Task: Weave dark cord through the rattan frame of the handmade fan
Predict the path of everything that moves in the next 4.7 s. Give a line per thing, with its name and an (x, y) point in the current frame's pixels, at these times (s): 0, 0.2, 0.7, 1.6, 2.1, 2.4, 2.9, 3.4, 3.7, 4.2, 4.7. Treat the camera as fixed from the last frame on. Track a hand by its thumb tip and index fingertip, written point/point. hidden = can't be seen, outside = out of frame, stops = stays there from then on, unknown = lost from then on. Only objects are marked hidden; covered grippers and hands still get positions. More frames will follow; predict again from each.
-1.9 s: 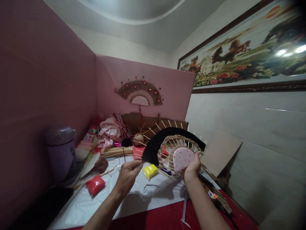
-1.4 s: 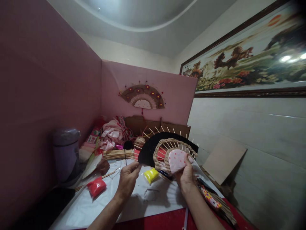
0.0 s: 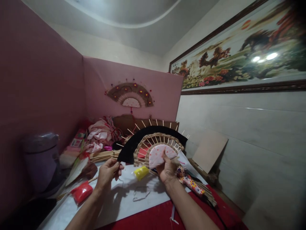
thin dark cord: (120, 164) (121, 166) (121, 170) (122, 172) (121, 173) (120, 172) stops
right hand: (163, 151)/(162, 150) (163, 150)/(162, 150) (162, 150)/(161, 150) (162, 150)/(161, 149) (162, 151)/(161, 150) (161, 152)/(161, 151) (161, 152)/(160, 151) (160, 152)/(160, 151) (160, 152)/(159, 151) (158, 153)/(156, 151) (155, 154)/(156, 152)

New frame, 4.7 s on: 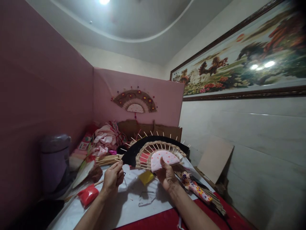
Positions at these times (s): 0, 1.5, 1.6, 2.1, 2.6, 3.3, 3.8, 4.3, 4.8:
thin dark cord: (124, 173) (126, 164) (126, 164) (127, 160) (124, 160) (127, 163) (128, 161) (128, 162) (128, 167)
left hand: (125, 160)/(121, 166) (128, 160)/(125, 166) (128, 160)/(125, 165) (126, 159)/(126, 162) (122, 156)/(119, 163) (127, 162)/(125, 166) (125, 160)/(125, 162) (126, 161)/(124, 162) (133, 166)/(131, 168)

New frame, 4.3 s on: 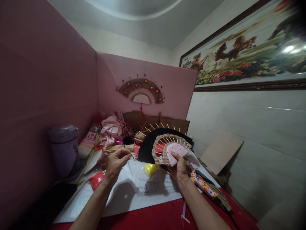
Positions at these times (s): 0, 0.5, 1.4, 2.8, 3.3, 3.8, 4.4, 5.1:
thin dark cord: (133, 155) (134, 160) (135, 156) (136, 158) (135, 158) (135, 161) (135, 167) (136, 165)
left hand: (132, 154)/(130, 155) (138, 160)/(137, 160) (135, 153)/(135, 153) (136, 156)/(136, 157) (135, 156)/(135, 157) (133, 155)/(129, 160) (132, 153)/(132, 160) (140, 162)/(138, 163)

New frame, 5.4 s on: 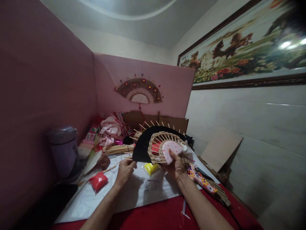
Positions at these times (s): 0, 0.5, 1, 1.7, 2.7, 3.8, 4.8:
black and rattan fan with pink center: (161, 142) (158, 141) (155, 142) (165, 139) (165, 140) (169, 139) (173, 141)
thin dark cord: (136, 162) (145, 161) (144, 163) (142, 166) (141, 167) (141, 167) (156, 168)
left hand: (139, 161)/(136, 167) (147, 172)/(151, 169) (158, 175)/(158, 184) (128, 155)/(128, 150) (128, 151)/(128, 155) (134, 152)/(138, 154) (152, 164)/(153, 171)
right hand: (168, 150)/(168, 147) (167, 150)/(162, 148) (162, 154)/(154, 152) (169, 149)/(166, 145) (166, 151)/(164, 147) (167, 150)/(166, 146) (164, 154)/(161, 152)

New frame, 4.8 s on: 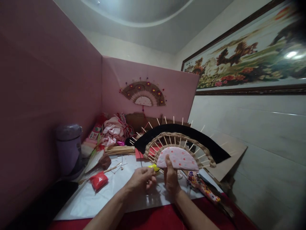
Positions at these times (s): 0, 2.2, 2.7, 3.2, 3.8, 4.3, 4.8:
black and rattan fan with pink center: (176, 144) hidden hidden (147, 173) stops
thin dark cord: (157, 171) (174, 165) hidden hidden hidden hidden hidden
right hand: (167, 157)/(163, 155) (168, 148)/(169, 152) unknown

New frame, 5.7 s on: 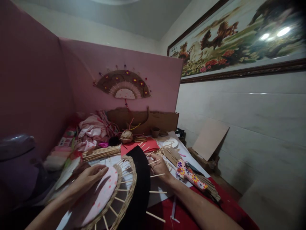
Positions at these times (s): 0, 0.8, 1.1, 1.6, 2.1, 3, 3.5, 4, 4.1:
black and rattan fan with pink center: (123, 190) (123, 188) (120, 188) (119, 188) (117, 187) (114, 184) (114, 184) (112, 184) (112, 184)
thin dark cord: (151, 166) (148, 164) (147, 163) (148, 163) (146, 164) (144, 163) stops
left hand: (109, 168)/(109, 169) (109, 174)/(109, 177) (105, 173)/(103, 177) (105, 173)/(102, 177) unknown

